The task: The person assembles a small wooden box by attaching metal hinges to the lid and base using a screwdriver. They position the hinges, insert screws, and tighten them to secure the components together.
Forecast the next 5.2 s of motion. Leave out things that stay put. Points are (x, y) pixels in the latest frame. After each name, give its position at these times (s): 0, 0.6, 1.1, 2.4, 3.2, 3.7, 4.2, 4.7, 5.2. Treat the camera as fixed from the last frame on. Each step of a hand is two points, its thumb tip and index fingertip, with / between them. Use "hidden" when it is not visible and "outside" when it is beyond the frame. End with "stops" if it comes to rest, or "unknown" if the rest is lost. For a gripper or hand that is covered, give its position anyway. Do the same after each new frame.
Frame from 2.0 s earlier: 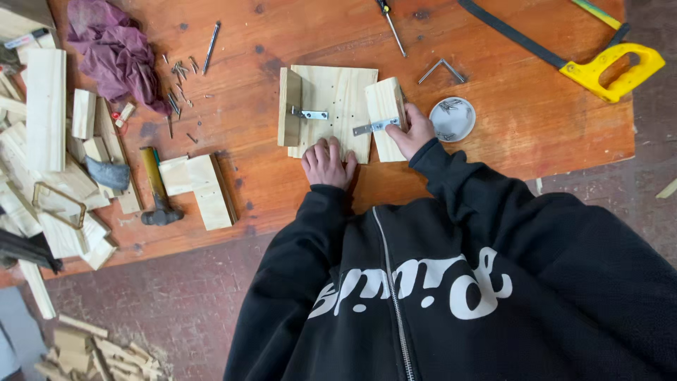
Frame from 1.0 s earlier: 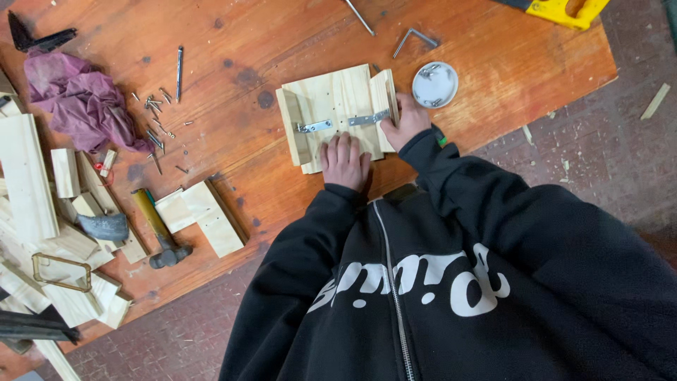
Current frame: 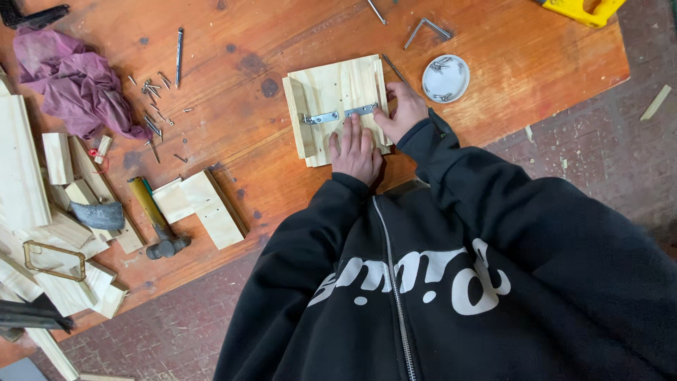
small wooden side panel with metal bracket: (380, 101) (379, 99) (379, 99) (389, 89) (373, 54) stops
left hand: (377, 146)/(367, 129) (378, 147)/(367, 127) (382, 143)/(368, 127) (401, 125)/(381, 113) (394, 128)/(376, 115) stops
right hand: (374, 110)/(386, 86) (372, 111)/(385, 87) (373, 111)/(386, 85) (432, 81)/(427, 71) (356, 105)/(354, 103) (365, 101)/(360, 105) (352, 103)/(355, 106) (352, 102)/(357, 105) (345, 106)/(350, 103)

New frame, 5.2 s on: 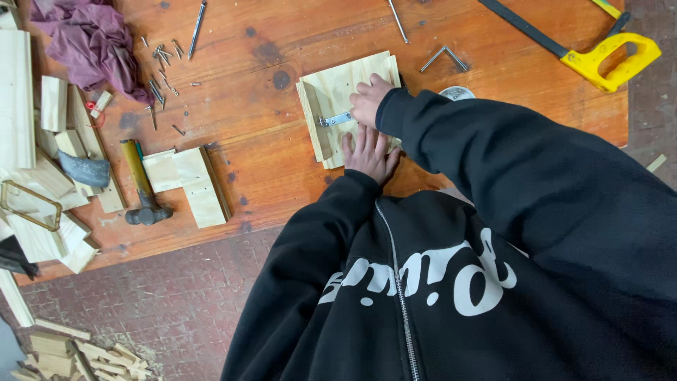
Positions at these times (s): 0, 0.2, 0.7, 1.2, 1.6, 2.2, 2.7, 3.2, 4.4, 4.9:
small wooden side panel with metal bracket: (394, 70) (393, 71) (400, 96) (400, 98) (401, 97) (397, 70) (396, 64) (403, 142) (404, 121) (404, 125)
screwdriver with green and black handle: (441, 143) (441, 143) (441, 143) (436, 130) (494, 97) (395, 107) (386, 105) (376, 114) (376, 106) (376, 100)
left hand: (399, 147)/(383, 128) (399, 148)/(385, 129) (403, 144)/(386, 124) (400, 144)/(383, 124) (392, 148)/(371, 125) stops
right hand: (357, 112)/(362, 110) (355, 108)/(362, 109) (433, 92)/(436, 86) (435, 153)/(444, 141) (498, 107)/(518, 94) (396, 100)/(405, 89) (382, 99)/(394, 81) (361, 116)/(374, 101) (381, 102)/(385, 84) (366, 99)/(390, 78)

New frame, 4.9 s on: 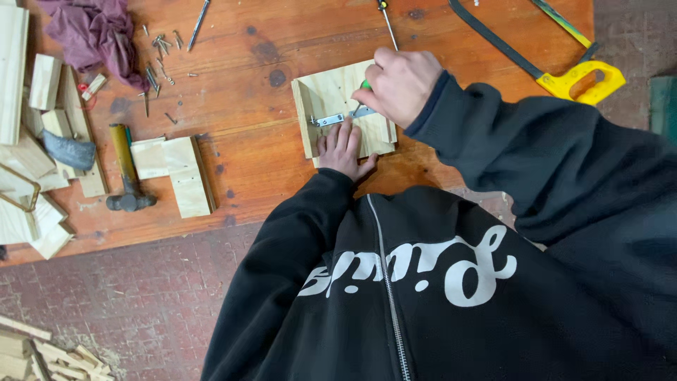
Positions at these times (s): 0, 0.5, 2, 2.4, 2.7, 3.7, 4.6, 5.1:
small wooden side panel with metal bracket: (389, 129) (390, 131) (390, 138) (388, 122) (389, 129) (390, 119) (385, 98) (386, 102)
screwdriver with green and black handle: (362, 95) (362, 97) (362, 92) (370, 87) (369, 89) (390, 78) (404, 119) (401, 131)
left hand: (376, 154)/(355, 127) (377, 154)/(356, 127) (376, 153)/(356, 127) (375, 153)/(355, 127) (375, 153)/(355, 125) (375, 151)/(357, 126) (375, 144)/(361, 122) (376, 137)/(369, 120)
right hand: (353, 97)/(377, 79) (359, 109)/(361, 72) (360, 98)/(372, 83) (383, 75)/(375, 58) (389, 87)/(383, 83) (397, 80)/(397, 75) (391, 146)/(402, 132) (423, 113)/(423, 106)

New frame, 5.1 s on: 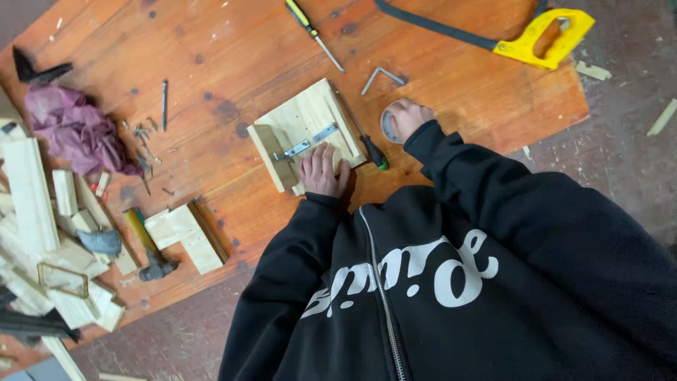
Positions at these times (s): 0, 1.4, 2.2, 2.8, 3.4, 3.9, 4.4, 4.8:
small wooden side panel with metal bracket: (344, 125) (344, 153) (331, 121) (321, 96) (347, 141) (340, 122) stops
screwdriver with green and black handle: (365, 138) (365, 138) (365, 138) (365, 138) (365, 138) (365, 143) (363, 102) (319, 113)
left hand: (345, 160)/(333, 147) (334, 155)/(319, 141) (335, 154)/(321, 142) (335, 155)/(319, 140) stops
right hand: (390, 118)/(388, 111) (319, 125)/(324, 129) (322, 128)/(324, 127) (325, 124)/(328, 127) (312, 114)/(321, 109) (370, 164)/(378, 147) (386, 94)/(395, 81) (318, 106)/(321, 99)

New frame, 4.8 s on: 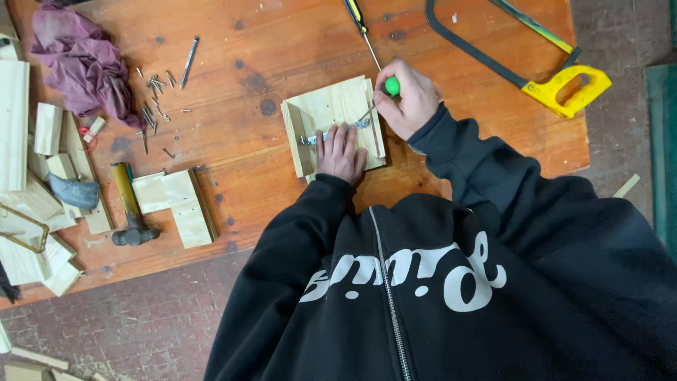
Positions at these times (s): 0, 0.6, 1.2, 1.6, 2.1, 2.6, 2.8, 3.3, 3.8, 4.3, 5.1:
small wooden side panel with metal bracket: (374, 119) (375, 125) (376, 135) (375, 128) (376, 135) (376, 135) (378, 141) (369, 85) (376, 117) stops
screwdriver with green and black handle: (382, 96) (367, 81) (360, 85) (364, 96) (358, 108) (358, 105) (366, 110) (358, 138) (380, 170) (380, 171) (406, 148)
right hand: (377, 90)/(381, 85) (371, 91)/(369, 81) (352, 91)/(353, 72) (370, 99)/(356, 66) (353, 110)/(346, 87) (344, 110)/(357, 89) (363, 110)/(355, 95) (358, 136)/(352, 126) (392, 198)/(407, 181) (376, 188)/(389, 186) (408, 141)/(414, 130)

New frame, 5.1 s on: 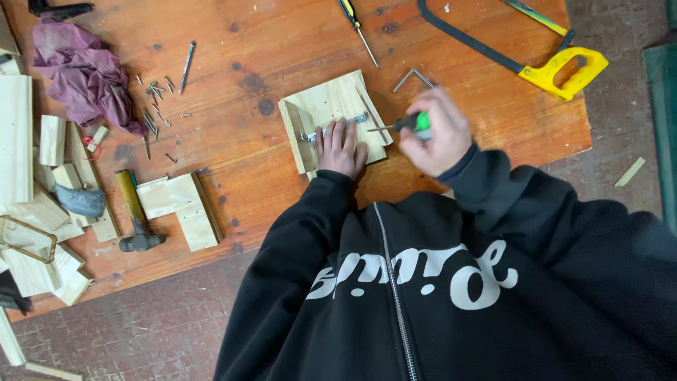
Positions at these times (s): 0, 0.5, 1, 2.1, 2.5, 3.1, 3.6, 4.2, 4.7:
small wooden side panel with metal bracket: (373, 112) (373, 110) (370, 110) (373, 124) (375, 135) (377, 140) stops
screwdriver with green and black handle: (400, 124) (417, 106) (415, 98) (365, 98) (362, 100) (355, 106) (354, 118) (357, 106) (351, 111)
right hand: (405, 128)/(410, 115) (417, 107)/(424, 91) (413, 94)/(422, 82) (375, 99)/(367, 86) (371, 103)/(362, 90) (361, 106)/(352, 103) (360, 128)/(364, 121) (348, 118)/(368, 98) (345, 126)/(348, 96)

